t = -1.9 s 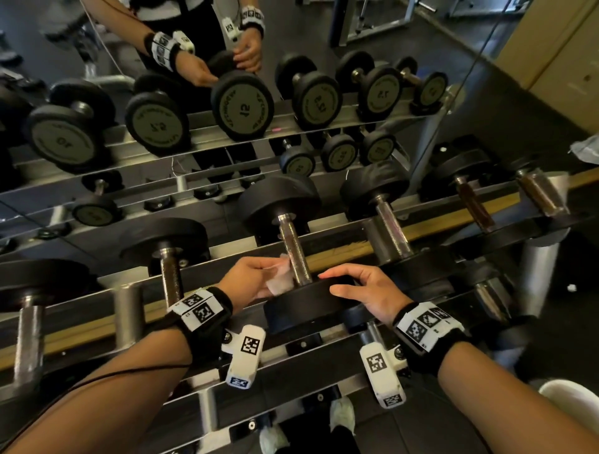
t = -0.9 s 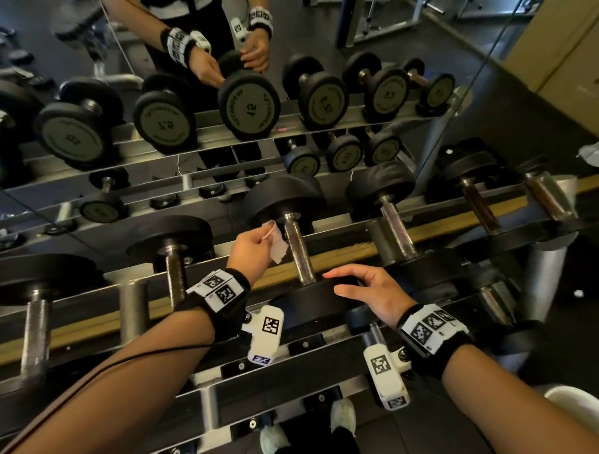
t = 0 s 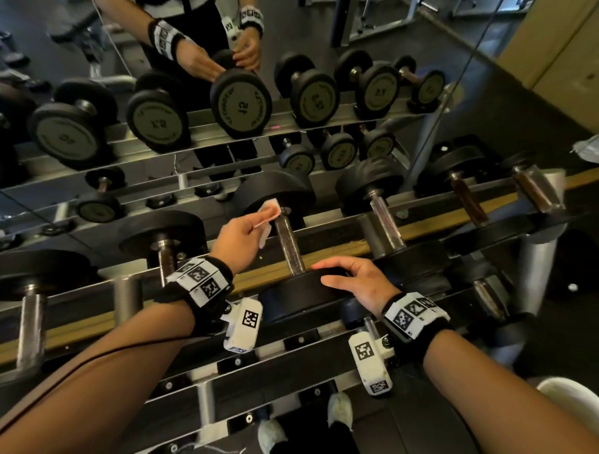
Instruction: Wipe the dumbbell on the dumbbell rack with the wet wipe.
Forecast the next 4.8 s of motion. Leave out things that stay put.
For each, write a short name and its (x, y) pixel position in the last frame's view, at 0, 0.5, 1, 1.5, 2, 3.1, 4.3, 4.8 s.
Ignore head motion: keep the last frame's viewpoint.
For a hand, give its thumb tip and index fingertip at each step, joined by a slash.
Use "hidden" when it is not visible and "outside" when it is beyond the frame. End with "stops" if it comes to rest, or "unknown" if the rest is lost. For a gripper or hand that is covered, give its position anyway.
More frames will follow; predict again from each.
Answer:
white-pink wet wipe: (269, 216) (285, 263) (285, 250) (301, 244) (319, 220) (302, 227) (307, 239) (306, 254)
left hand: (264, 225)/(276, 210) (282, 274)/(300, 268) (270, 237)/(279, 238) (285, 229)/(292, 225) (279, 270)/(277, 258) (288, 278)/(291, 274) stops
right hand: (322, 281)/(314, 266) (322, 280)/(314, 265) (320, 282)/(313, 263) (311, 235)/(314, 231) (313, 208)/(316, 208) (293, 223)/(287, 226) (302, 243)/(292, 236) (308, 256)/(293, 255)

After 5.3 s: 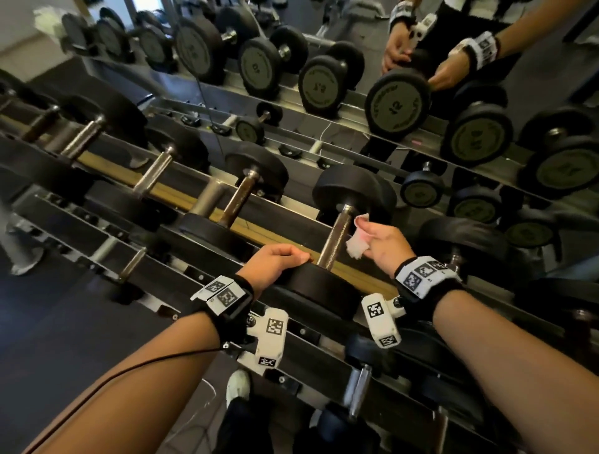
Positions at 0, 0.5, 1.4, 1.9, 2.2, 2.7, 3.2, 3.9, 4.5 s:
white-pink wet wipe: (358, 239) (356, 253) (346, 250) (350, 243) (343, 261) (348, 244) (352, 236) (402, 256) (493, 296)
left hand: (306, 259)/(310, 262) (306, 257)/(311, 263) (304, 257)/(311, 262) (303, 257)/(309, 262) (304, 256)/(309, 262) (304, 256)/(309, 262) (305, 256)/(311, 262) (339, 251)/(338, 257) (437, 316)/(434, 313)
right hand: (355, 225)/(348, 230) (353, 249)/(345, 243) (346, 251)/(334, 234) (352, 249)/(347, 230) (346, 265)/(338, 247) (350, 247)/(346, 232) (355, 241)/(347, 224) (419, 262)/(403, 244) (499, 299)/(496, 284)

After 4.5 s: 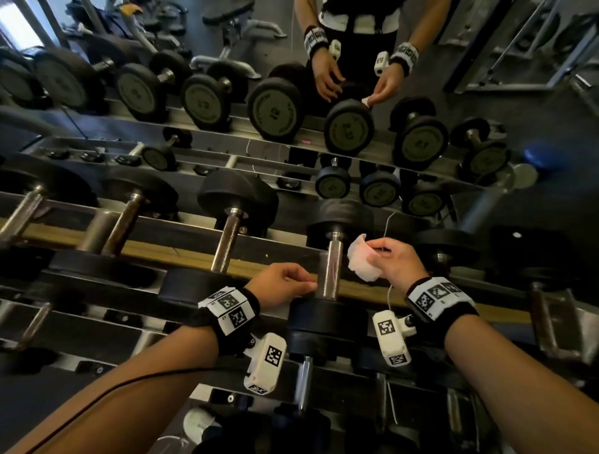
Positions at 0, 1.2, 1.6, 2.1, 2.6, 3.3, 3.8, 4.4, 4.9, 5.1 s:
white-pink wet wipe: (363, 259) (342, 285) (344, 255) (351, 250) (326, 266) (335, 284) (327, 259) (367, 271) (346, 262) (357, 264)
left hand: (316, 288)/(313, 286) (322, 303)/(324, 299) stops
right hand: (368, 261)/(363, 248) (346, 297)/(331, 290) (344, 268)/(332, 253) (364, 263)/(343, 252) (351, 282)/(319, 273) (352, 281)/(330, 276) (348, 268)/(323, 258) (358, 259)/(353, 262) (340, 265)/(338, 261) (355, 259)/(356, 263)

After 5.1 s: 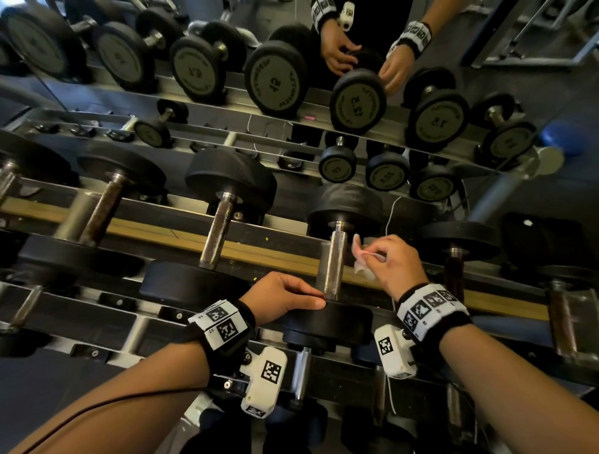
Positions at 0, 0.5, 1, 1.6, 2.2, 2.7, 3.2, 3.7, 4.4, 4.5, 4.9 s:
white-pink wet wipe: (362, 258) (352, 257) (363, 264) (361, 281) (355, 283) (353, 288) (351, 283) (350, 264) (347, 267) (341, 266) (323, 265)
left hand: (321, 303)/(324, 296) (320, 304)/(323, 297) (323, 305)/(324, 297) (322, 303)/(324, 297) (320, 304)/(323, 298) (321, 304)/(323, 299) (322, 303)/(324, 298) (322, 304)/(323, 299) (325, 268)/(327, 236) (326, 263)/(333, 244) (316, 256)/(320, 254)
right hand: (361, 253)/(361, 257) (351, 257)/(338, 243) (361, 262)/(349, 251) (363, 276)/(349, 262) (360, 278)/(346, 263) (354, 293)/(340, 276) (351, 288)/(339, 265) (349, 269)/(340, 248) (355, 258)/(355, 257) (348, 257)/(349, 255) (332, 273)/(344, 248)

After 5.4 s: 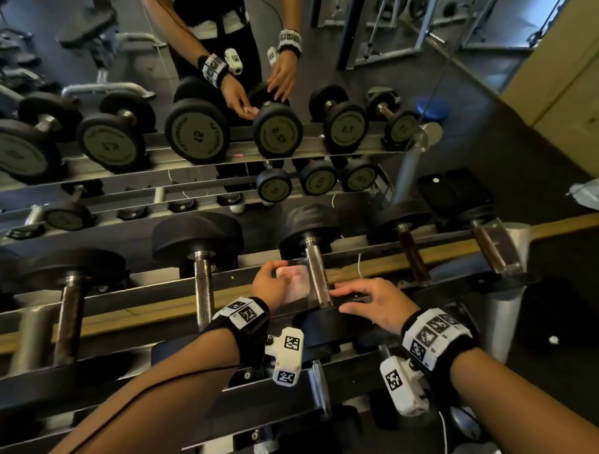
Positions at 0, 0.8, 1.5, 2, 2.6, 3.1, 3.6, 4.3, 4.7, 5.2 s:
white-pink wet wipe: (294, 283) (299, 270) (297, 260) (305, 282) (304, 285) (309, 281) (304, 271) (307, 289) (312, 294) (311, 278)
left hand: (289, 273)/(289, 266) (303, 266)/(307, 262) (301, 259)/(305, 257) (305, 278)/(313, 273) (305, 279)/(307, 275) (309, 269)/(314, 268) (306, 261)/(309, 257) (309, 281)/(315, 277) (309, 290)/(313, 288) (312, 288)/(318, 281)

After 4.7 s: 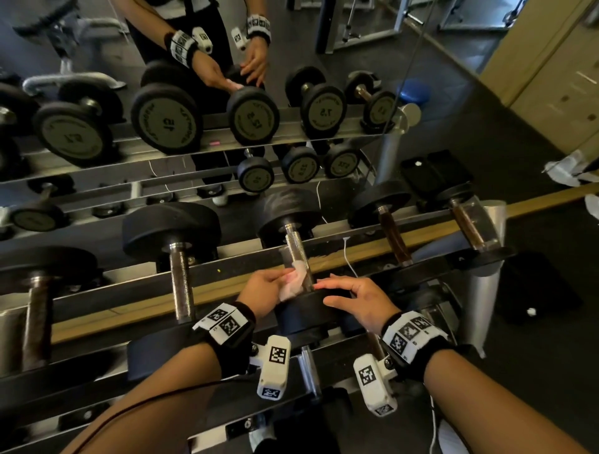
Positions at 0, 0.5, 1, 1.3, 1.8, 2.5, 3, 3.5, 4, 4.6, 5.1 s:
white-pink wet wipe: (294, 280) (292, 265) (299, 283) (313, 266) (379, 254) (418, 230) (413, 230) (409, 223) (374, 229) (394, 233) (387, 220)
left hand: (291, 277)/(295, 274) (294, 274)/(300, 267) (298, 281)/(304, 277) (308, 261)/(313, 252) (381, 246)/(367, 236) (418, 230)/(411, 218) (399, 227)/(398, 233) (399, 216)/(412, 221) (376, 224)/(371, 227) (396, 234)/(397, 239) (389, 222)/(388, 221)
right hand: (324, 303)/(314, 286) (323, 302)/(314, 284) (325, 300)/(316, 285) (364, 277)/(351, 266) (437, 256)/(426, 248) (427, 212)/(420, 218) (419, 226)/(423, 217) (417, 231)/(416, 226) (438, 265)/(432, 254) (439, 271)/(432, 254) (440, 271)/(433, 255)

